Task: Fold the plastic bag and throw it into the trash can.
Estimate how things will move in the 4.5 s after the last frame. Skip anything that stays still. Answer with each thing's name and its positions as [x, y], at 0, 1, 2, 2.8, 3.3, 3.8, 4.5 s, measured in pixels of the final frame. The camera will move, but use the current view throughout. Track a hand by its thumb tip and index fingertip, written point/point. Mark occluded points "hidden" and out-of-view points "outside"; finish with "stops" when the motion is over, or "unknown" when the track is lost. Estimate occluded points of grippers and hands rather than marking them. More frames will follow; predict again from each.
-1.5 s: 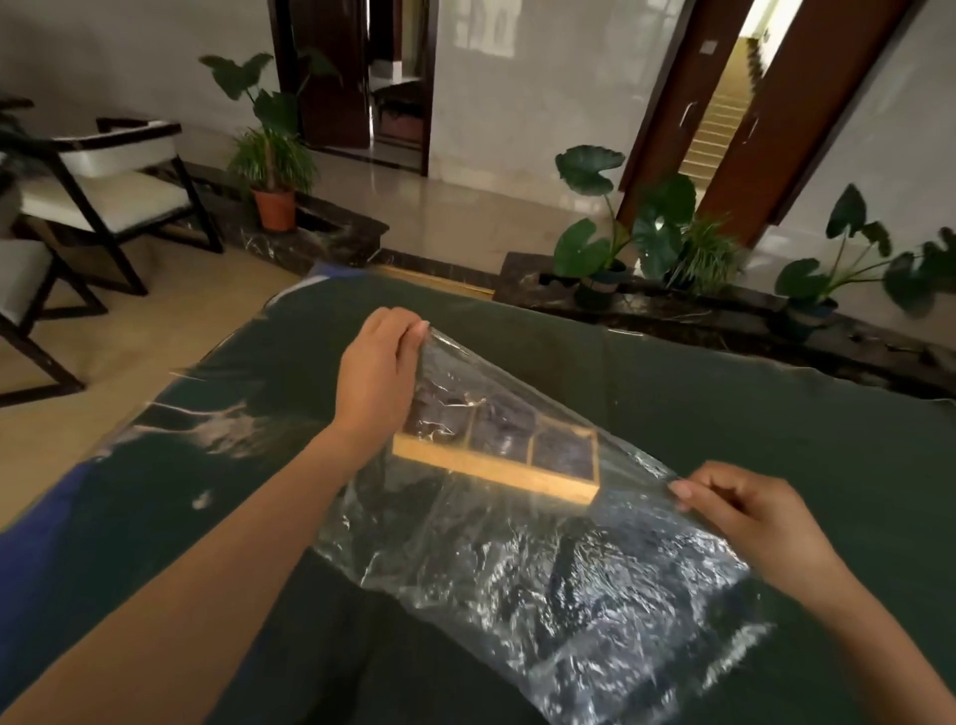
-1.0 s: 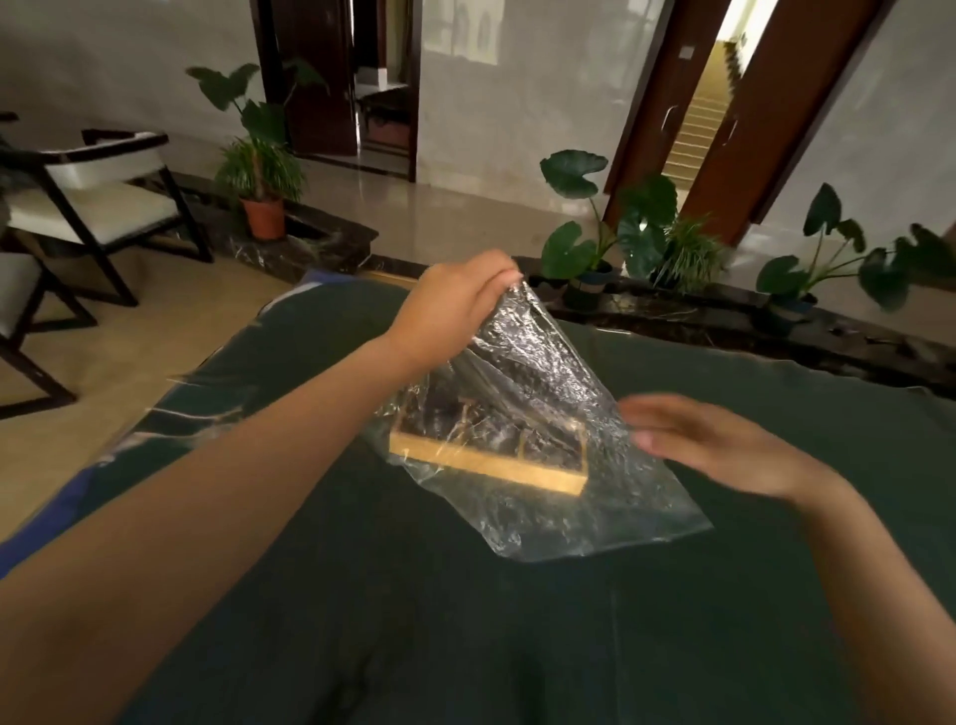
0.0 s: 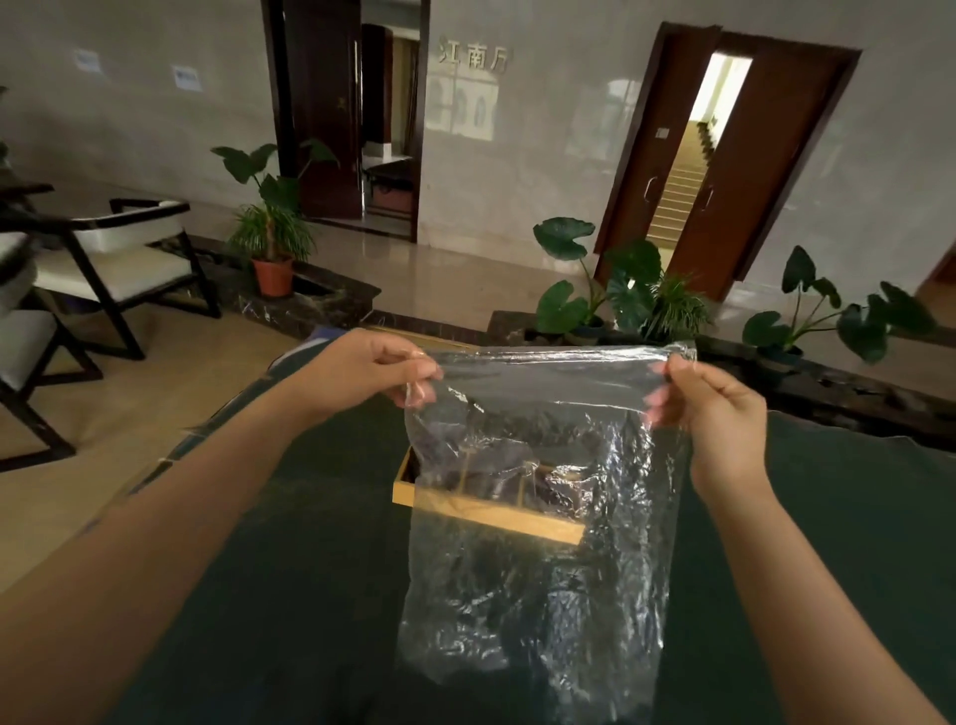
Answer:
clear plastic bag: [541, 531] [572, 526] [554, 499] [573, 437] [545, 455] [570, 497] [546, 484]
left hand: [432, 368]/[445, 378] [464, 429]/[480, 417] [494, 403]/[506, 399] [469, 307]/[479, 322] [428, 346]/[436, 351] [463, 470]/[467, 373] [443, 477]/[469, 396]
right hand: [678, 360]/[652, 367] [746, 393]/[726, 394] [613, 322]/[610, 340] [703, 426]/[647, 449] [663, 434]/[644, 438] [683, 467]/[696, 445] [661, 508]/[651, 462]

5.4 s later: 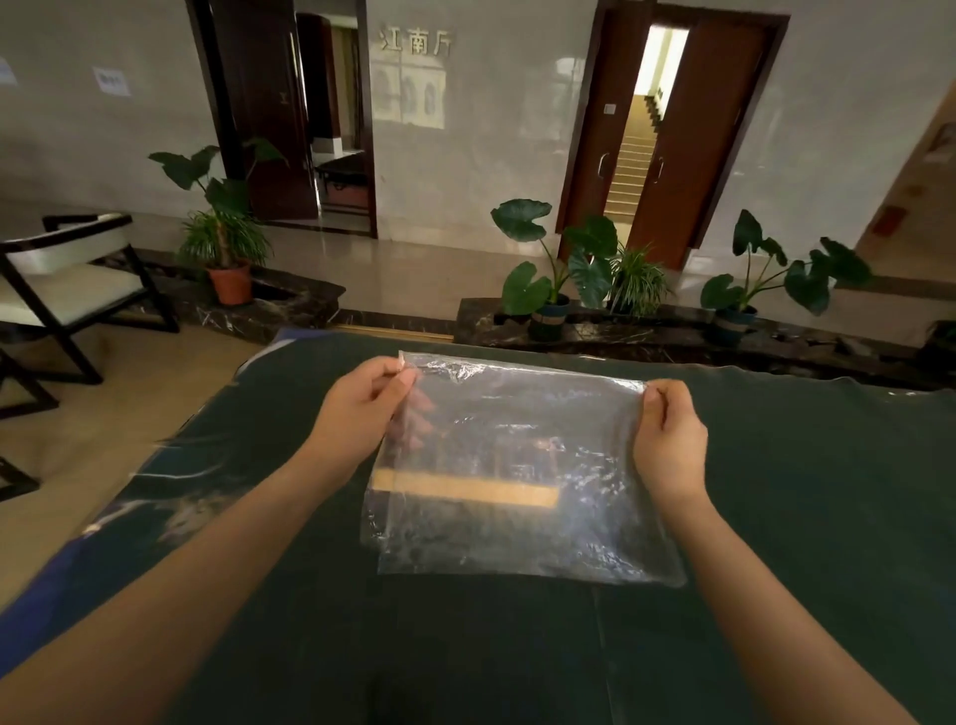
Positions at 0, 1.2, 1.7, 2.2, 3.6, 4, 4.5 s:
clear plastic bag: [526, 471] [440, 432] [482, 433] [494, 422] [496, 458] [488, 448] [471, 458]
left hand: [407, 371]/[423, 379] [396, 388]/[429, 364] [355, 315]/[413, 349] [443, 422]/[435, 385] [408, 412]/[421, 409] [391, 399]/[380, 426] [397, 380]/[404, 390]
right hand: [659, 389]/[643, 396] [546, 440]/[545, 359] [535, 433]/[525, 440] [542, 420]/[530, 420] [604, 427]/[576, 415] [590, 438]/[533, 449] [540, 497]/[526, 474]

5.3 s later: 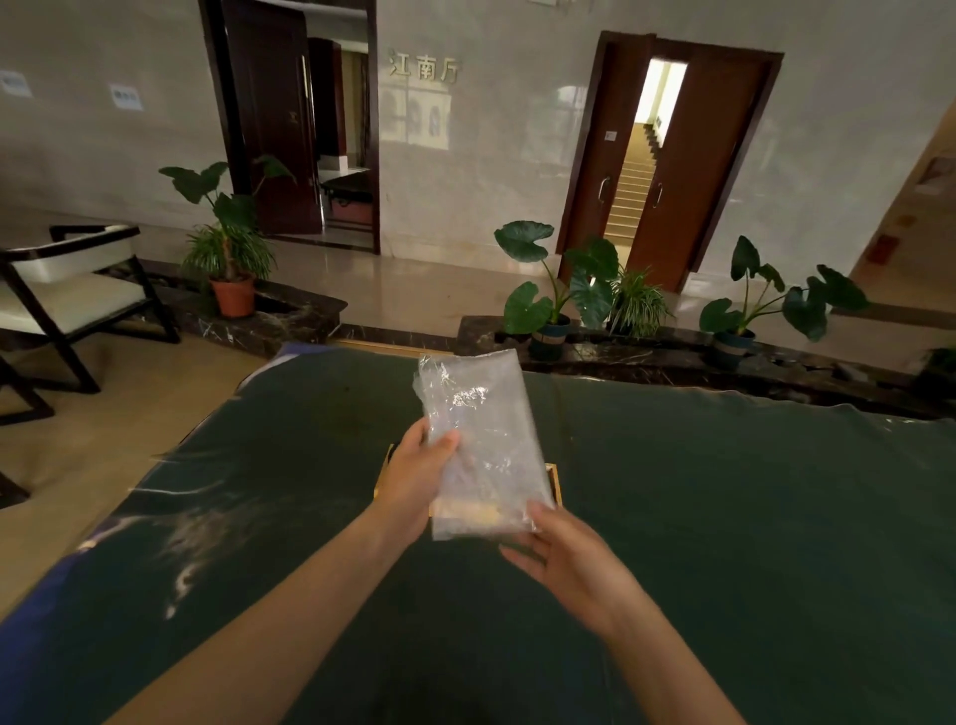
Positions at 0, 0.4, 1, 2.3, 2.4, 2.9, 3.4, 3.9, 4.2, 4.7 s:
clear plastic bag: [481, 444] [505, 449] [525, 485] [620, 477] [635, 476] [696, 479] outside outside outside outside
left hand: [458, 434]/[454, 418] [470, 425]/[479, 411] [476, 433]/[502, 434] [605, 486]/[586, 466] [607, 495]/[601, 474] [656, 495]/[654, 476] outside outside outside outside
right hand: [532, 497]/[511, 489] [543, 444]/[533, 426] [567, 463]/[569, 460] [633, 487]/[643, 491] [657, 480]/[657, 487] [744, 525]/[733, 529] outside outside outside outside

